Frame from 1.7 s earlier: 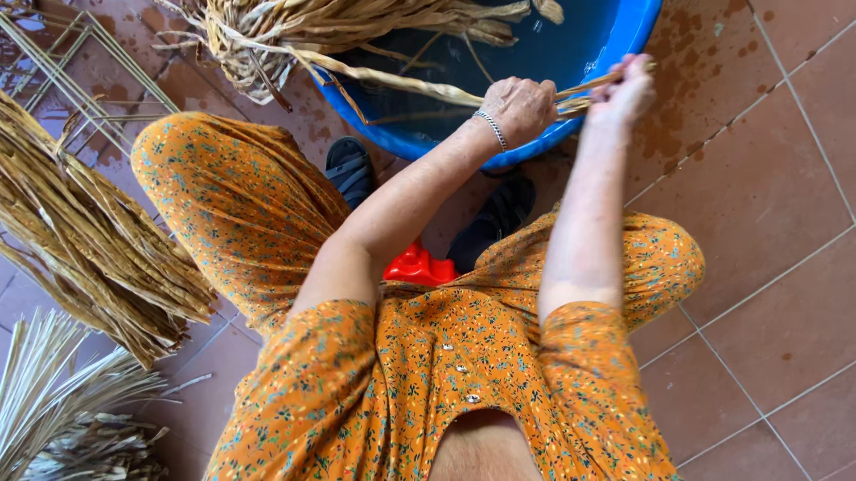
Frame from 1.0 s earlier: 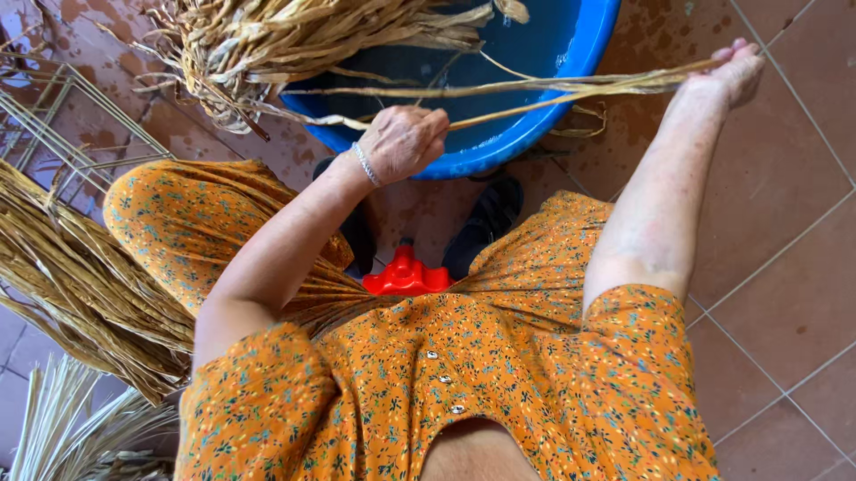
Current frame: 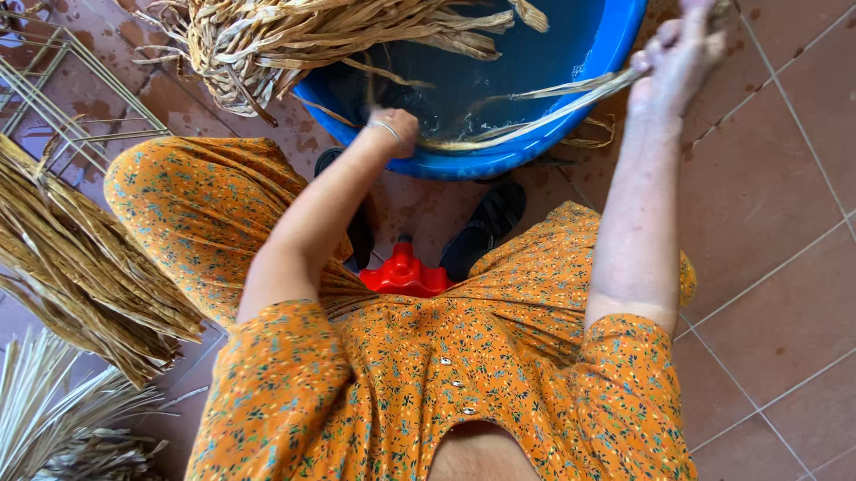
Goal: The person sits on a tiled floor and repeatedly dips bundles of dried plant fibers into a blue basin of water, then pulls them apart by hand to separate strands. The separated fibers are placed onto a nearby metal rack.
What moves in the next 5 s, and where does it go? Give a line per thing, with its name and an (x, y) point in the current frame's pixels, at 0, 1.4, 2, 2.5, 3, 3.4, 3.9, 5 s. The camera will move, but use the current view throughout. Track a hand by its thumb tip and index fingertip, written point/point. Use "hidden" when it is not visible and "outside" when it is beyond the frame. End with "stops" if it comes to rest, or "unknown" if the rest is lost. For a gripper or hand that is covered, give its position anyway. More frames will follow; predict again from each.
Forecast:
small bunch of dried fiber strands: (548, 114) (546, 104) (592, 93) (529, 96) (487, 144) (490, 137) (490, 122) (579, 93)
left hand: (413, 136)/(414, 133) (548, 116)/(539, 116) (384, 88)/(384, 87) (454, 133)/(461, 103) (479, 37)/(480, 22) (473, 36)/(473, 18) (520, 48)/(518, 52) (507, 136)/(498, 132)
right hand: outside (702, 33)/(685, 33) (839, 88)/(835, 67) (646, 5)/outside (499, 61)/(506, 69) (506, 45)/(503, 53) (535, 20)/(522, 21) (819, 48)/(816, 28)

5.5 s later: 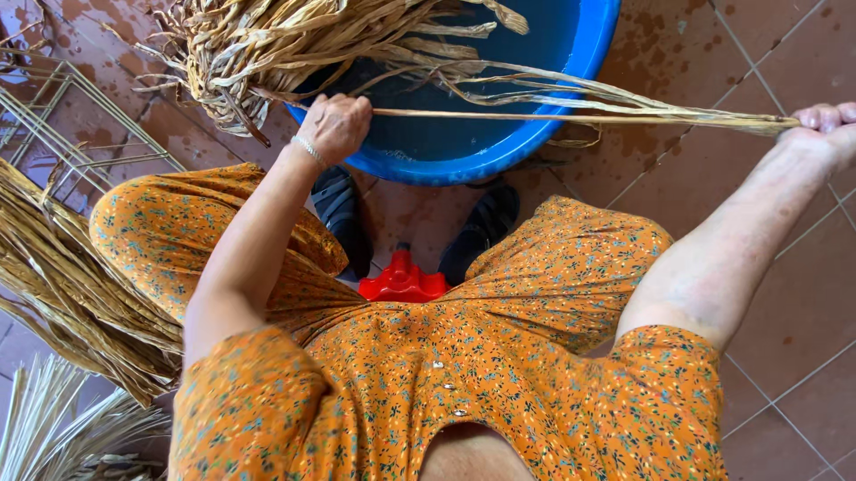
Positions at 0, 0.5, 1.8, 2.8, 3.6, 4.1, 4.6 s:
small bunch of dried fiber strands: (588, 107) (600, 105) (502, 142) (567, 95) (577, 112) (602, 114) (619, 104)
large bundle of dried tan fibers: (301, 40) (301, 40) (301, 40) (301, 40) (301, 40) (301, 30) (290, 20)
left hand: (364, 116)/(358, 116) (525, 150)/(556, 47) (482, 43)/(475, 40) (554, 103)/(544, 100) (359, 88)/(357, 91) (335, 53)/(341, 48) (419, 147)/(425, 140)
right hand: outside outside/(831, 28) (567, 30)/(556, 33) (787, 4)/(760, 14) outside unknown

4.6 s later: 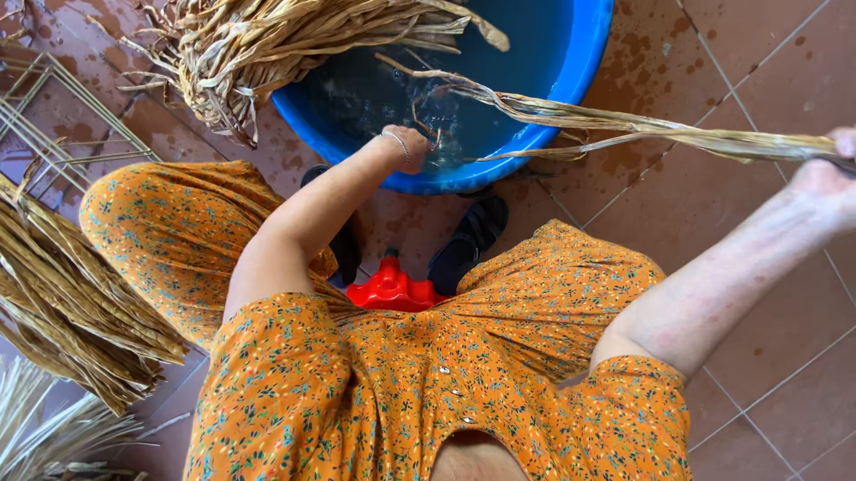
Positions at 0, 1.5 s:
small bunch of dried fiber strands: (609, 123) (490, 111)
left hand: (414, 155)/(419, 149) (466, 130)/(478, 112)
right hand: outside (534, 42)/(537, 20)

